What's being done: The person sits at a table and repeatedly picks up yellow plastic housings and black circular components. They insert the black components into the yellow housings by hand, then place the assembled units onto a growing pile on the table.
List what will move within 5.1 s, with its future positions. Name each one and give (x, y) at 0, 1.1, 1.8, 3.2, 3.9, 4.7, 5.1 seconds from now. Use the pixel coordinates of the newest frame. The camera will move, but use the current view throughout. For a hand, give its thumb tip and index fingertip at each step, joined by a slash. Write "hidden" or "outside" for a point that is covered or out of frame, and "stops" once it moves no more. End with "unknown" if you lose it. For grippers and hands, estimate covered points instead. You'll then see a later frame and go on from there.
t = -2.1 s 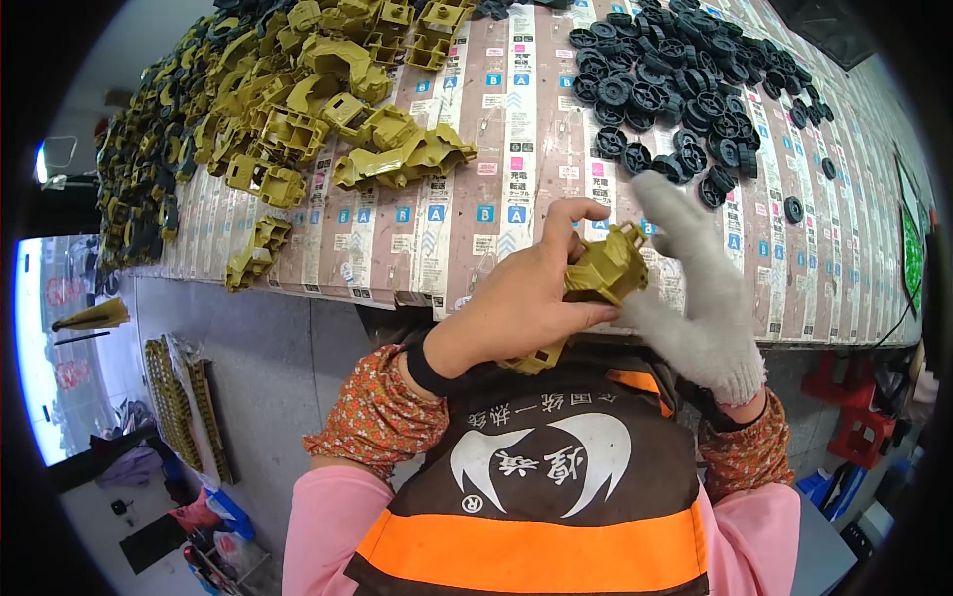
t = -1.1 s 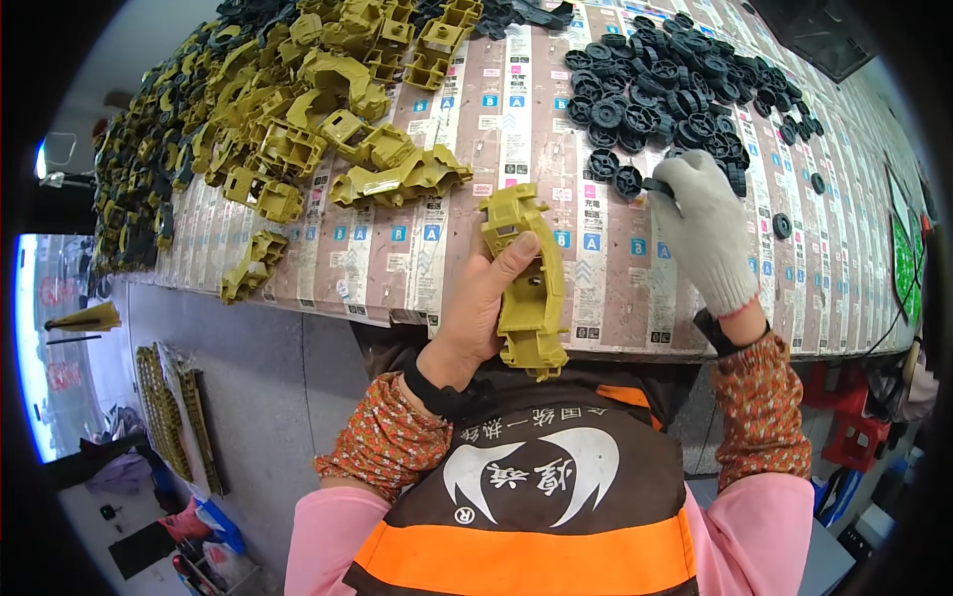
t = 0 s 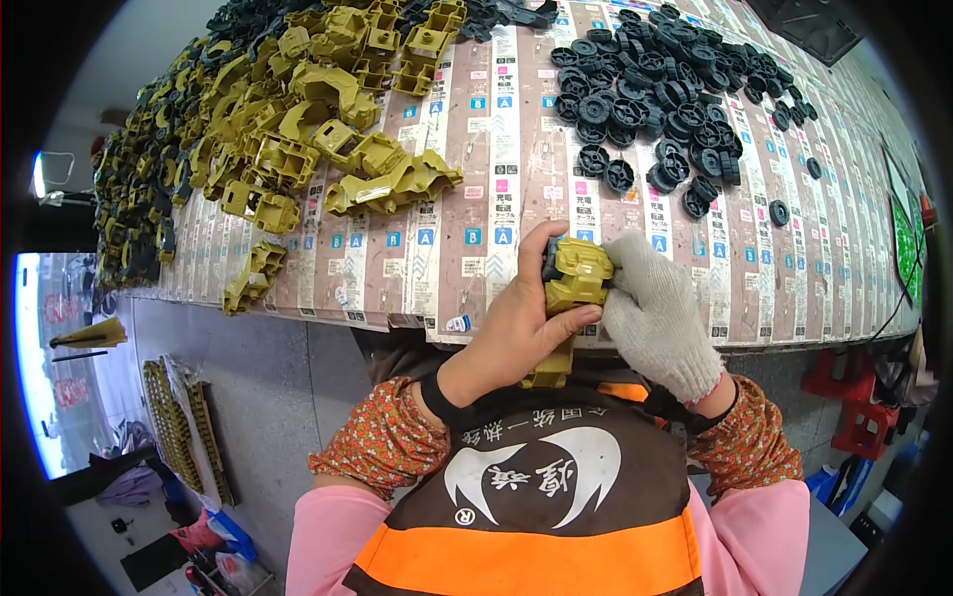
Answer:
yellow plastic housing: (566, 305) (511, 259) (552, 277) hidden hidden hidden hidden
yellow plastic housing: (392, 186) (392, 186) (392, 186) (402, 190) (429, 229) (513, 287) (536, 296)
black plastic wheel: hidden (515, 185) (569, 206) hidden hidden hidden hidden
black plastic wheel: (618, 176) (570, 287) hidden hidden hidden hidden hidden
black plastic wheel: (593, 161) (593, 161) (593, 161) (593, 161) (585, 166) (573, 224) (574, 239)
left hand: (595, 311)/(557, 224) (505, 214)/(501, 195) (586, 294)/(498, 193) (412, 216)/(395, 169) (439, 229)/(400, 175) (520, 251)/(519, 227) (551, 270)/(529, 229)
right hand: (615, 287)/(609, 259) (573, 303)/(573, 275) (584, 351)/(576, 309) (605, 120)/(597, 93) (603, 167)/(597, 153) (576, 234)/(569, 206) (580, 261)/(575, 222)

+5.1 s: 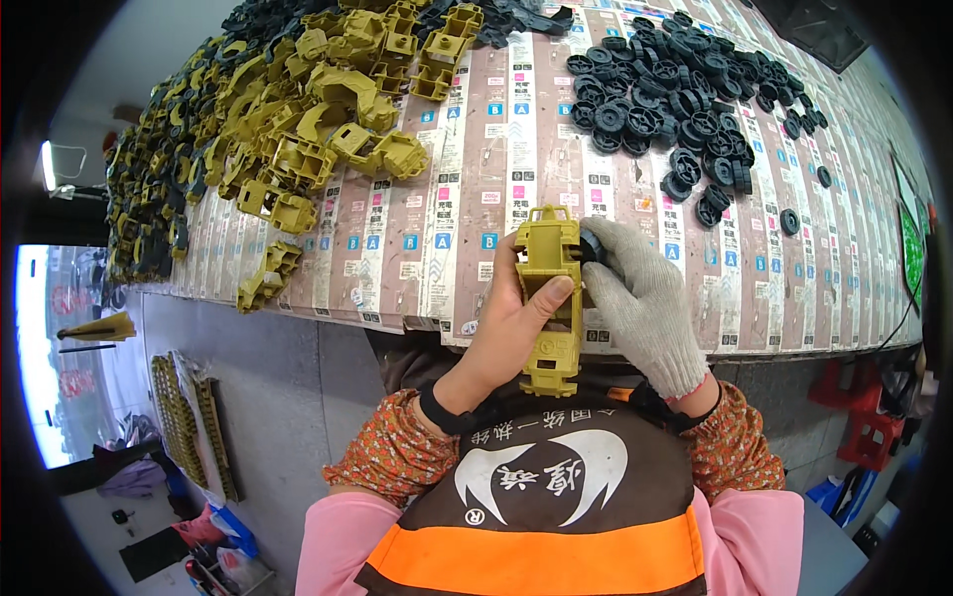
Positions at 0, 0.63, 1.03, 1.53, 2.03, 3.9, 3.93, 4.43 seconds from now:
yellow plastic housing: (551, 301) (591, 321) (613, 323) (571, 309) (574, 294) (594, 314) (587, 318) (579, 268)
black plastic wheel: (716, 198) (716, 198) (716, 198) (734, 191) (736, 253) hidden hidden hidden
left hand: (567, 276)/(545, 234) (608, 339)/(583, 264) (635, 333)/(618, 264) (594, 281)/(577, 243) (579, 259)/(580, 243) (608, 322)/(600, 238) (603, 320)/(595, 240) (572, 236)/(576, 208)
right hand: (595, 268)/(591, 228) (641, 310)/(633, 286) (672, 296)/(662, 289) (741, 199)/(743, 190) (740, 264)/(744, 231) (640, 303)/(630, 250) (642, 307)/(631, 260) (687, 261)/(687, 250)

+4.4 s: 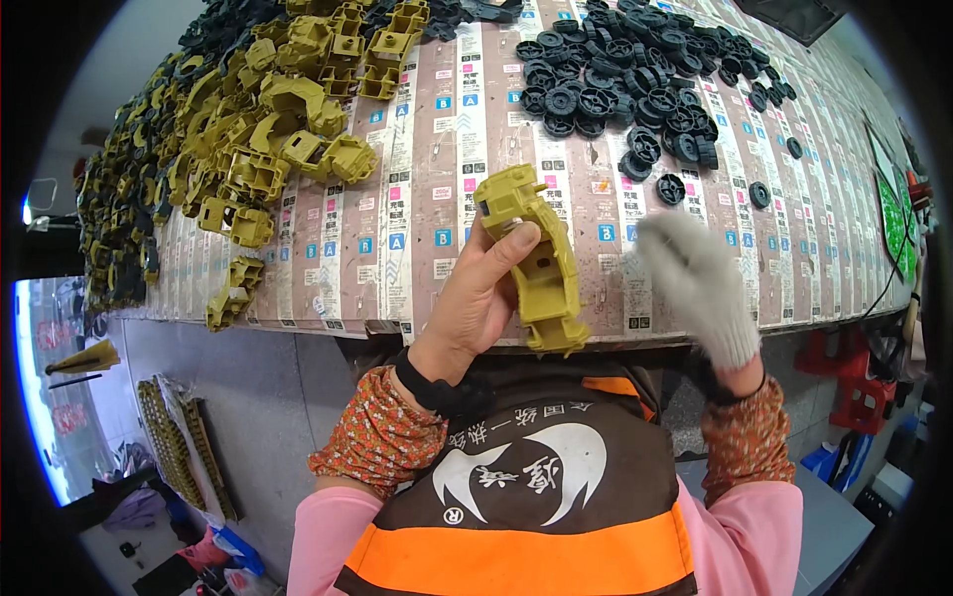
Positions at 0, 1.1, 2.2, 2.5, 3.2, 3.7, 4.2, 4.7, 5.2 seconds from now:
yellow plastic housing: (533, 259) (548, 295) (532, 274) (522, 260) (529, 267) (507, 249) (577, 0) hidden hidden
yellow plastic housing: (328, 155) (328, 155) (328, 155) (328, 155) (328, 155) (328, 155) (328, 155) (336, 155) (433, 179)
black plastic wheel: hidden (519, 237) (499, 203) (473, 192) (473, 206) (443, 221) hidden hidden hidden
black plastic wheel: (670, 189) (588, 232) (564, 203) (535, 179) (551, 183) (497, 169) hidden hidden hidden
black plastic wheel: (759, 195) (759, 195) (756, 199) (608, 287) (574, 309) hidden hidden hidden hidden
left hand: (524, 227)/(529, 197) (568, 272)/(534, 223) (534, 228)/(539, 214) (508, 211)/(529, 205) (558, 262)/(498, 191) (539, 248)/(454, 189) (366, 200)/(363, 176) (363, 153)/(326, 124) (439, 238)/(437, 218)
right hand: (650, 242)/(649, 231) (597, 254)/(591, 217) (747, 201)/(749, 184) (619, 295)/(602, 256) (589, 334)/(576, 283) (541, 346)/(547, 253) (577, 10)/(577, 32) (559, 13)/(559, 5) (680, 149)/(675, 138)

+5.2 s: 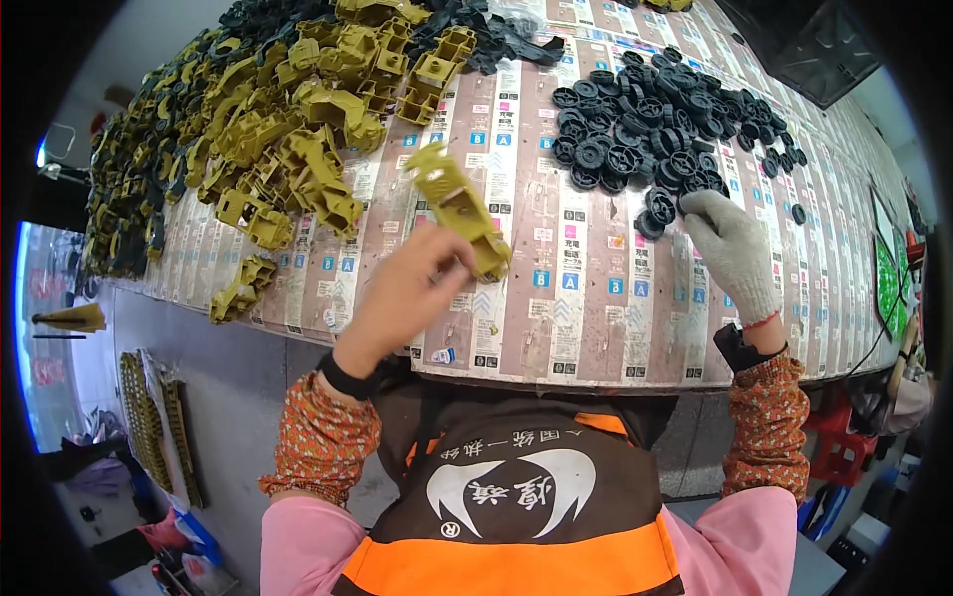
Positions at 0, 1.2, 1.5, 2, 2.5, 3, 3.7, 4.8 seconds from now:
yellow plastic housing: (460, 213) (537, 243) (552, 290) (527, 348) (532, 349) (537, 346) (527, 332) (498, 297)
black plastic wheel: (649, 225) (633, 278) (624, 256) (579, 276) (578, 282) (569, 295) (551, 263) (499, 222)
black plastic wheel: (661, 206) (661, 206) (661, 206) (661, 206) (661, 206) (661, 206) (652, 226) (553, 341)
left hand: (459, 270)/(460, 251) (537, 215)/(506, 176) (542, 250)/(538, 211) (547, 302)/(545, 283) (557, 319)/(534, 280) (563, 328)/(534, 277) (550, 302)/(531, 258) (508, 262)/(478, 230)
right hand: (694, 213)/(690, 201) (641, 291)/(639, 273) (627, 269)/(622, 243) (584, 289)/(582, 261) (581, 296)/(581, 267) (582, 315)/(577, 278) (658, 227)/(663, 220) (570, 340)/(548, 319)

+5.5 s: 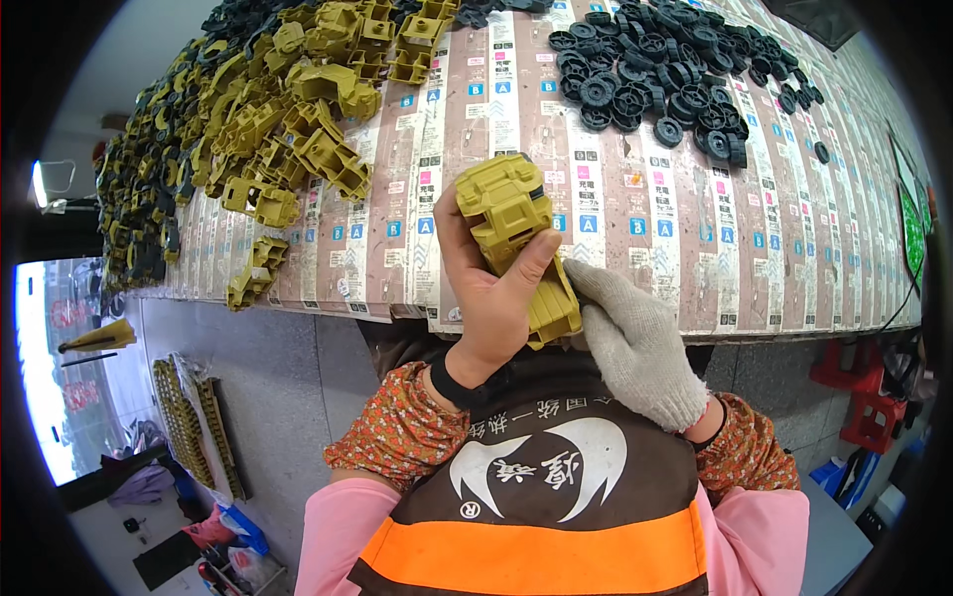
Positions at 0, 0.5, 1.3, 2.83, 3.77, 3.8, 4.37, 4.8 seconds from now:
yellow plastic housing: (521, 250) (565, 266) (561, 226) (563, 283) (593, 286) (597, 287) (576, 275) (527, 248)
black plastic wheel: (533, 179) (594, 194) hidden hidden hidden hidden hidden hidden
black plastic wheel: hidden hidden hidden hidden (568, 260) (572, 263) (554, 226) hidden
black plastic wheel: (736, 152) (736, 152) (736, 152) (635, 239) (621, 239) (620, 239) (611, 239) (539, 188)
black plastic wheel: hidden hidden hidden (716, 153) (716, 153) (716, 153) (711, 173) (706, 186)
left hand: (553, 234)/(486, 177) (598, 287)/(550, 190) (553, 209)/(537, 164) (572, 246)/(562, 208) (624, 312)/(578, 215) (626, 315)/(582, 218) (610, 268)/(573, 189) (513, 199)/(521, 186)
right hand: (595, 305)/(578, 269) (598, 311)/(586, 299) (646, 264)/(646, 250) (647, 251)/(632, 216) (633, 287)/(631, 238) (634, 291)/(630, 241) (719, 161)/(709, 143) (707, 199)/(710, 189)

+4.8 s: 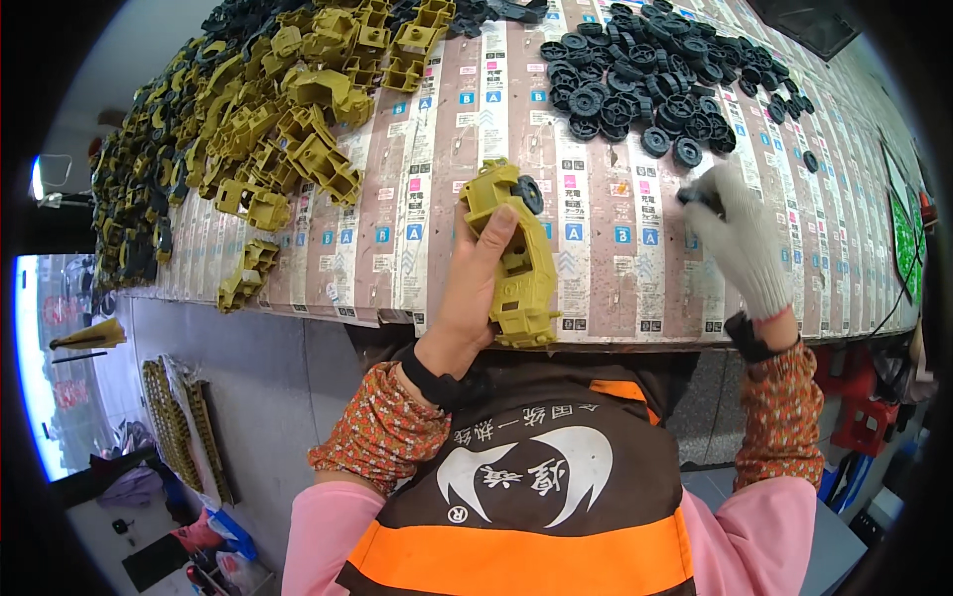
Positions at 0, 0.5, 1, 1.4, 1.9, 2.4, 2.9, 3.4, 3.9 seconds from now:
yellow plastic housing: (514, 255) (512, 243) (527, 254) (520, 207) outside hidden hidden hidden hidden
yellow plastic housing: (322, 156) (322, 156) (322, 156) (322, 156) (322, 156) (326, 150) (322, 164) (439, 205) (521, 270)
black plastic wheel: (694, 195) (574, 288) hidden hidden hidden hidden hidden hidden hidden
black plastic wheel: hidden hidden hidden hidden hidden hidden (726, 141) (666, 165) (573, 206)
left hand: (501, 205)/(510, 194) (506, 201)/(491, 182) (573, 261)/(477, 179) (544, 203)/(466, 147) (356, 190)/(352, 171) (338, 145)/(280, 137) (296, 187)/(312, 138) (414, 178)/(465, 162) (526, 231)/(523, 206)
right hand: (695, 209)/(699, 198) (579, 310)/(580, 272) (580, 341)/(573, 299) (535, 309)/(559, 224) outside/(601, 2) (587, 46)/(585, 28) (742, 161)/(739, 144) (695, 165)/(700, 139) (591, 217)/(570, 189)

